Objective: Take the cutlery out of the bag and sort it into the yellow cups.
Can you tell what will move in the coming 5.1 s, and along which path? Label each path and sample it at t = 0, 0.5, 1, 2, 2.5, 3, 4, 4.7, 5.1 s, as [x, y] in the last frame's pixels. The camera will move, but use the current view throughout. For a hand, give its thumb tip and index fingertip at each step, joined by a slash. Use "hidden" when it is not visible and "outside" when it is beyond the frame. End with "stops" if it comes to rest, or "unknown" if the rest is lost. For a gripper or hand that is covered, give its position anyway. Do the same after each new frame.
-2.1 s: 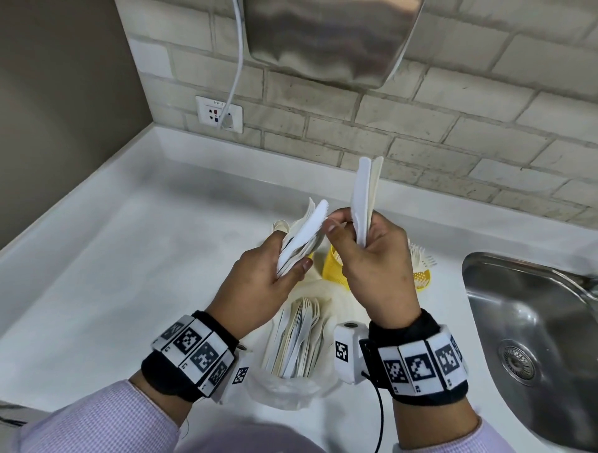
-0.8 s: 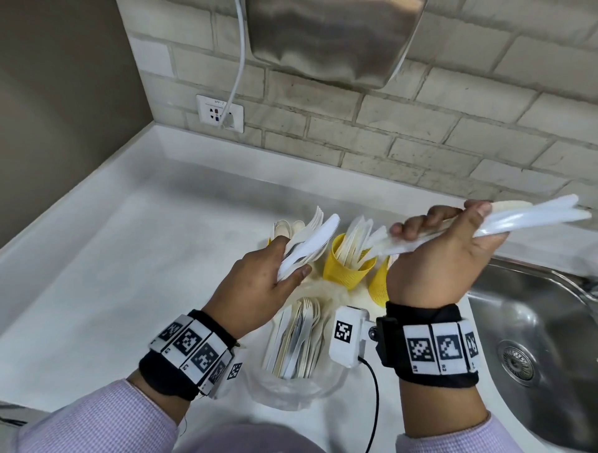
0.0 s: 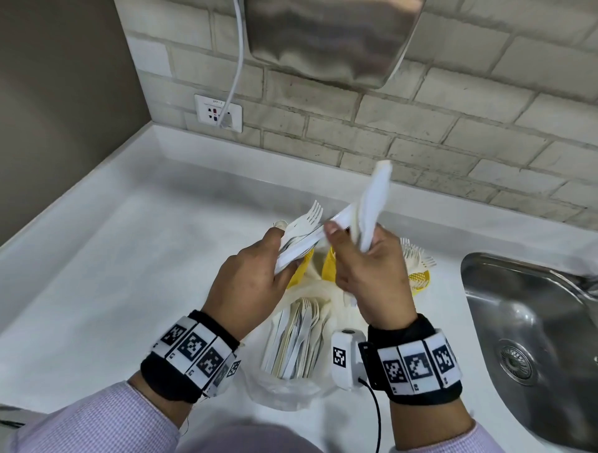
bunch of white plastic knives: [367, 222] [410, 231] [410, 239] [376, 212] [400, 221] [436, 229] [432, 225] [372, 228] [355, 247]
bunch of white plastic spoons: [293, 245] [293, 247] [294, 258] [283, 245] [283, 245] [274, 242] [282, 252] stops
left hand: [303, 256]/[285, 237] [317, 271]/[312, 245] [314, 277]/[316, 277] [304, 250]/[304, 252] [307, 253]/[301, 257] [294, 238]/[304, 244] [300, 245]/[306, 252] [301, 242]/[309, 248] [305, 245]/[314, 253]
right hand: [334, 223]/[343, 242] [405, 212]/[389, 201] [402, 218]/[399, 213] [331, 215]/[334, 218] [369, 207]/[366, 220] [426, 201]/[405, 212] [406, 204]/[386, 227] [351, 224]/[362, 241] [360, 221]/[372, 218]

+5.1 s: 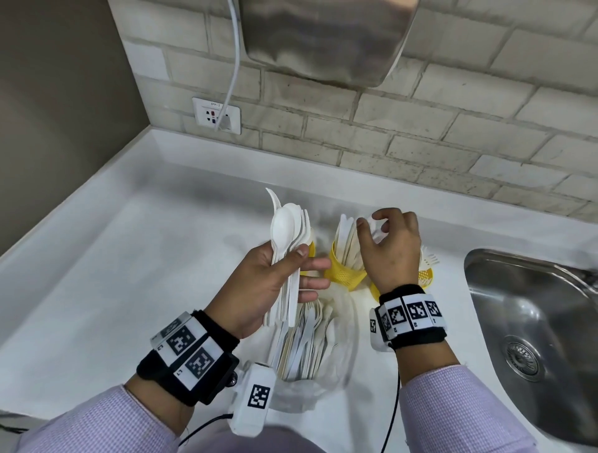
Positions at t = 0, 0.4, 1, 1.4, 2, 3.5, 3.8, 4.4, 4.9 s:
bunch of white plastic spoons: [287, 254] [293, 252] [286, 285] [282, 319] [272, 317] [268, 301] [263, 300] [270, 305] [268, 300]
bunch of white plastic forks: hidden hidden [311, 264] [313, 314] [302, 317] [368, 286] [316, 284] [317, 298] [388, 270]
left hand: [305, 246]/[315, 254] [315, 251]/[325, 263] [309, 283]/[321, 283] [312, 319]/[333, 340] [295, 322]/[312, 322] [285, 307]/[302, 310] [281, 300]/[286, 327] [287, 308]/[293, 328] [282, 310]/[299, 306]
right hand: [361, 220]/[373, 217] [347, 223]/[340, 225] [319, 263]/[317, 265] [320, 296]/[308, 279] [314, 285]/[303, 276] [386, 244]/[372, 242] [298, 275]/[292, 276] [311, 266]/[304, 268] [382, 232]/[380, 228]

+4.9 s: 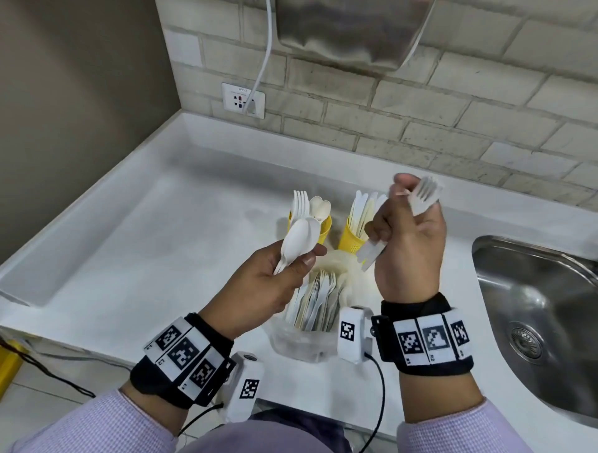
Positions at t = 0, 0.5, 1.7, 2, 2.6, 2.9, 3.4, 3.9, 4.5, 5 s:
bunch of white plastic spoons: [295, 247] [306, 247] [300, 245] [298, 246] [303, 255] [300, 242] [296, 234] [295, 235] [295, 234] [326, 234]
bunch of white plastic forks: [400, 222] [368, 232] [390, 215] [352, 223] [382, 214] [416, 206] [337, 241] [338, 234] [350, 226] [375, 229]
left hand: [307, 255]/[321, 253] [321, 257]/[336, 265] [290, 253]/[295, 227] [288, 255]/[292, 230] [316, 257]/[315, 241] [317, 246]/[317, 241] [288, 220]/[307, 233] [303, 222]/[294, 267] [327, 253]/[325, 254] [358, 267]/[358, 258]
right hand: [396, 189]/[394, 186] [336, 222]/[335, 220] [368, 192]/[363, 206] [329, 212]/[328, 227] [394, 188]/[380, 193] [416, 180]/[399, 181] [304, 235]/[309, 232] [312, 224]/[310, 221] [348, 206]/[343, 205] [374, 204]/[363, 209]

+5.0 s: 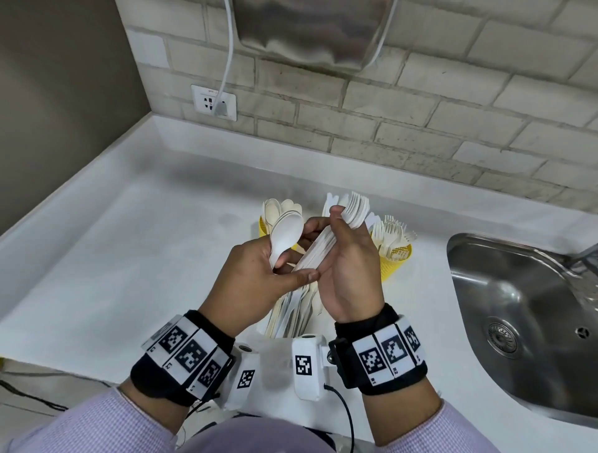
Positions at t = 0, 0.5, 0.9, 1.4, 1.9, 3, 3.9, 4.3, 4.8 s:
bunch of white plastic spoons: [282, 241] [300, 238] [312, 237] [315, 217] [319, 220] [344, 226] [286, 192] [285, 211] [285, 211]
bunch of white plastic forks: [331, 235] [355, 233] [389, 233] [418, 226] [407, 228] hidden [389, 236] stops
yellow perforated cup: [269, 235] [269, 235] [269, 235] [269, 235] [269, 235] [269, 235] [269, 235] [269, 235] [288, 240]
left hand: [317, 273]/[313, 266] [336, 275]/[305, 268] [352, 256]/[320, 269] [345, 223]/[315, 243] [346, 228]/[319, 244] [351, 229]/[359, 237] [299, 192]/[293, 170] [292, 208]/[286, 183] [290, 247]/[291, 238]
right hand: [333, 209]/[322, 214] [351, 240]/[343, 237] [384, 237]/[379, 234] [418, 221]/[417, 218] [403, 224]/[406, 237] [380, 210]/[376, 194] [322, 226]/[311, 222] [302, 252]/[293, 245] [347, 247]/[344, 241]

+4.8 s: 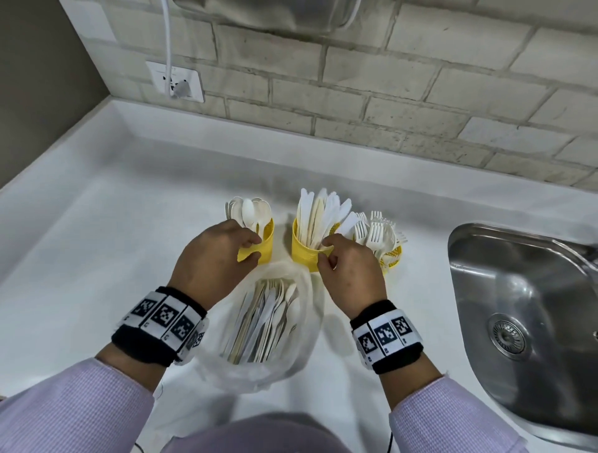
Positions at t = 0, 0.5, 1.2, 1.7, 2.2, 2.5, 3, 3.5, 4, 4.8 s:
left hand: [255, 255]/[257, 245] [256, 242]/[262, 235] [248, 265]/[258, 256] [249, 342]/[248, 348] [246, 341]/[238, 328] [260, 340]/[236, 323] [268, 340]/[247, 304] [265, 340]/[247, 288] [263, 339]/[254, 297] [258, 329]/[250, 312]
right hand: [323, 253]/[321, 245] [316, 250]/[313, 251] [300, 266]/[298, 250] [265, 332]/[269, 339] [280, 329]/[293, 350] [283, 322]/[296, 336] [271, 330]/[283, 338] [270, 339]/[276, 350] [269, 331]/[275, 325] [269, 330]/[273, 335]

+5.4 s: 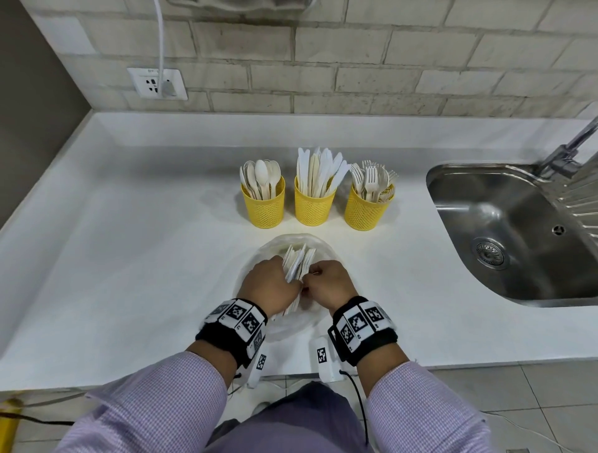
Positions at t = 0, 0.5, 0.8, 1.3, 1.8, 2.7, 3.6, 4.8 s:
bundle of mixed plastic cutlery: [294, 273] [295, 274] [292, 274] [287, 274] [287, 274] [284, 275] [285, 256] [288, 266]
left hand: [298, 281]/[287, 275] [313, 297]/[294, 275] [307, 296]/[285, 268] [299, 288]/[272, 262] [300, 281]/[291, 277] [294, 284]/[292, 281] [310, 255]/[303, 236] [345, 196]/[338, 201]
right hand: [307, 283]/[311, 289] [309, 278]/[306, 282] [304, 280]/[302, 279] [303, 282]/[294, 277] [299, 277]/[295, 267] [304, 272]/[302, 264] [316, 204]/[304, 195] [281, 244]/[280, 238]

